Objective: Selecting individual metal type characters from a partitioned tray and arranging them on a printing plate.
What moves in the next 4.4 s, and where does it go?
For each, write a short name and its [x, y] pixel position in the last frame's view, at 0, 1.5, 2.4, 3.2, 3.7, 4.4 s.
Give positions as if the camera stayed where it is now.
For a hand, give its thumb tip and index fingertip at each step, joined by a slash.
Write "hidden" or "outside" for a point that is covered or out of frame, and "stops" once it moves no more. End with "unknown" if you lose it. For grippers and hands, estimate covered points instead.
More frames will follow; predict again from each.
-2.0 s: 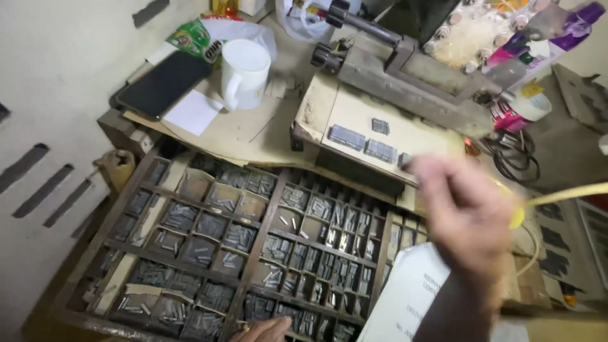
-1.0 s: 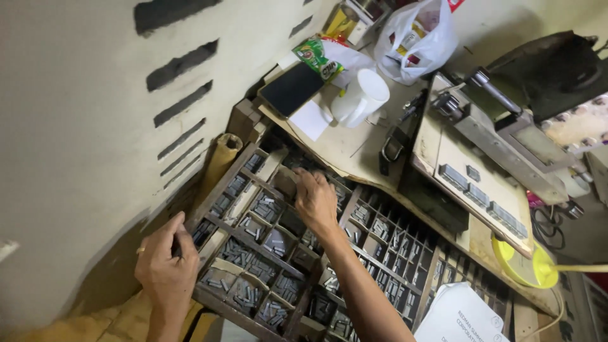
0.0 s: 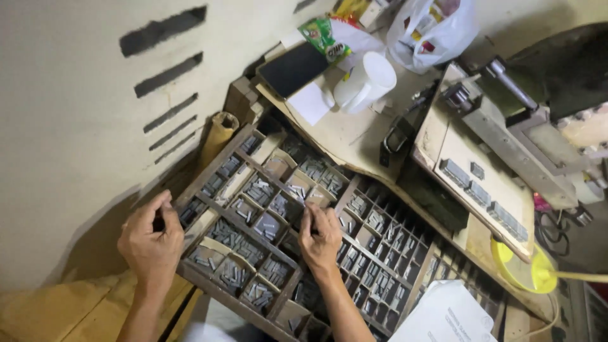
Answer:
right hand: [307, 213]/[305, 205] [292, 142]/[290, 131] [262, 150]/[267, 143] [257, 158]/[263, 148] [259, 150]/[260, 154] [294, 174]/[295, 167]

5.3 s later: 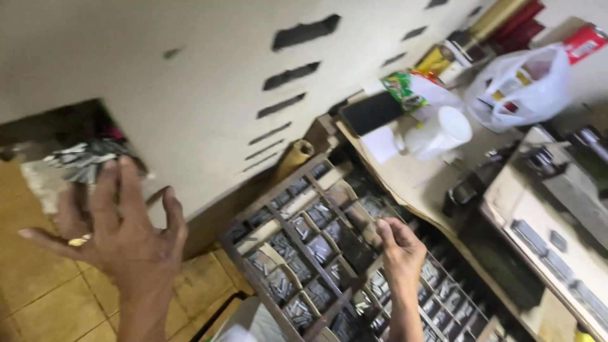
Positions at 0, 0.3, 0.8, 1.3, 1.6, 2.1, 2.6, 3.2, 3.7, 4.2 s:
cardboard strip: [330, 178] [330, 178] [330, 178] [330, 178] [330, 178] [330, 178] [330, 178] [332, 164] [301, 188] [300, 190]
left hand: [168, 186]/[119, 155] [174, 189]/[118, 157] [306, 263]/[314, 240] [279, 225]/[290, 208] [257, 212]/[268, 197] [255, 201]/[261, 199] [253, 210]/[262, 195] [255, 209]/[264, 195] [255, 208]/[263, 195] [257, 203]/[260, 196]
right hand: [380, 222]/[380, 220] [376, 233]/[375, 233] [322, 250]/[319, 247] [335, 207]/[325, 200] [345, 181]/[349, 162] [333, 173]/[335, 178] [344, 182]/[346, 161] [325, 175]/[327, 173] [328, 186]/[327, 179] [334, 174]/[339, 168]

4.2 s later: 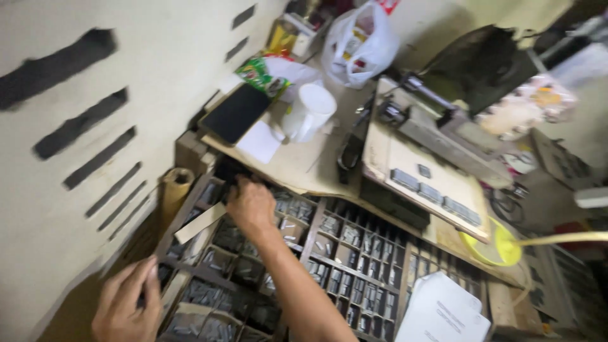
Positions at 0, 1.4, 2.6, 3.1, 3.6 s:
metal type piece: hidden [363, 260] [371, 293] [409, 291] [414, 302]
left hand: [154, 268]/[154, 258] [303, 169]/[301, 158] [361, 297]/[370, 284] [376, 308]/[382, 282] [405, 317]/[415, 300]
right hand: [234, 188]/[237, 179] [363, 267]/[364, 264] [377, 304]/[369, 293] [414, 302]/[408, 292] [415, 312]/[405, 305]

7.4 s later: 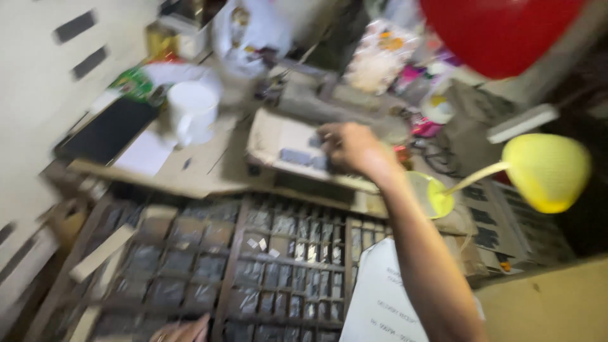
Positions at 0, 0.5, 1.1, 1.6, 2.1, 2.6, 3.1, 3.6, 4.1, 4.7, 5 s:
metal type piece: hidden hidden hidden hidden hidden hidden [157, 260] [200, 339] outside outside outside
right hand: [338, 151]/[318, 136] outside outside outside [198, 273]/[195, 262] [124, 217]/[127, 218] [153, 264]/[156, 263] [209, 341]/[207, 336] outside outside outside

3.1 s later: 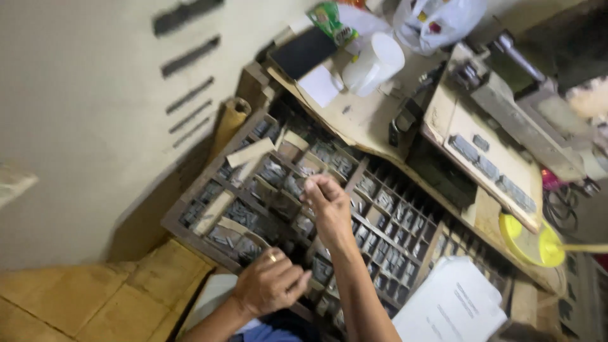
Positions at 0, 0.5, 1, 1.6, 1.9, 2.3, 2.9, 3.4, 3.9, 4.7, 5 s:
metal type piece: [308, 181] [333, 259] [299, 248] [263, 237] [248, 232] [253, 237] [305, 276] [316, 287] [312, 276] [320, 283] [335, 292]
left hand: [309, 270]/[294, 280] [326, 273]/[331, 256] [303, 263]/[314, 258] [262, 236]/[264, 234] [249, 236]/[249, 225] [253, 238]/[254, 236] [301, 280]/[307, 265] [312, 291]/[318, 274] [309, 279]/[316, 265] [315, 286]/[323, 275] [325, 295]/[337, 283]
right hand: [306, 182]/[304, 183] [337, 264]/[333, 260] [353, 304]/[352, 299] [346, 304]/[343, 298] [346, 293]/[341, 285] [322, 271]/[321, 265] [325, 269]/[325, 266] [329, 272]/[328, 272] [344, 287]/[343, 277] [347, 288]/[343, 283] [345, 293]/[341, 288]

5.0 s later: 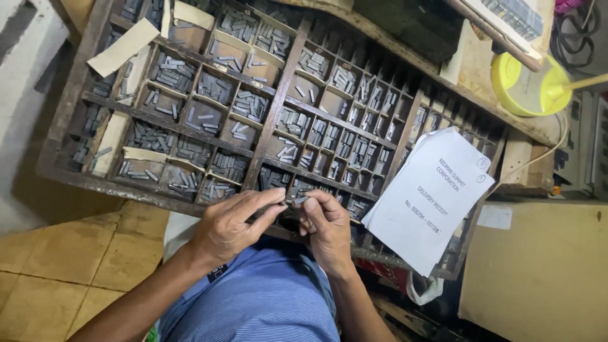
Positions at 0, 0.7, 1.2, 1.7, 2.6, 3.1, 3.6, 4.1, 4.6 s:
left hand: [276, 207]/[285, 192] [279, 211]/[278, 188] [251, 201]/[260, 188] [205, 171]/[208, 150] [205, 173]/[207, 152] [206, 175]/[208, 153] [203, 178]/[206, 153] [202, 178]/[206, 153] [202, 172]/[207, 150]
right hand: [308, 199]/[304, 194] [299, 207]/[297, 189] [298, 204]/[293, 193] [227, 52]/[223, 46] [193, 13]/[197, 1] outside outside [216, 15]/outside [219, 7]/outside

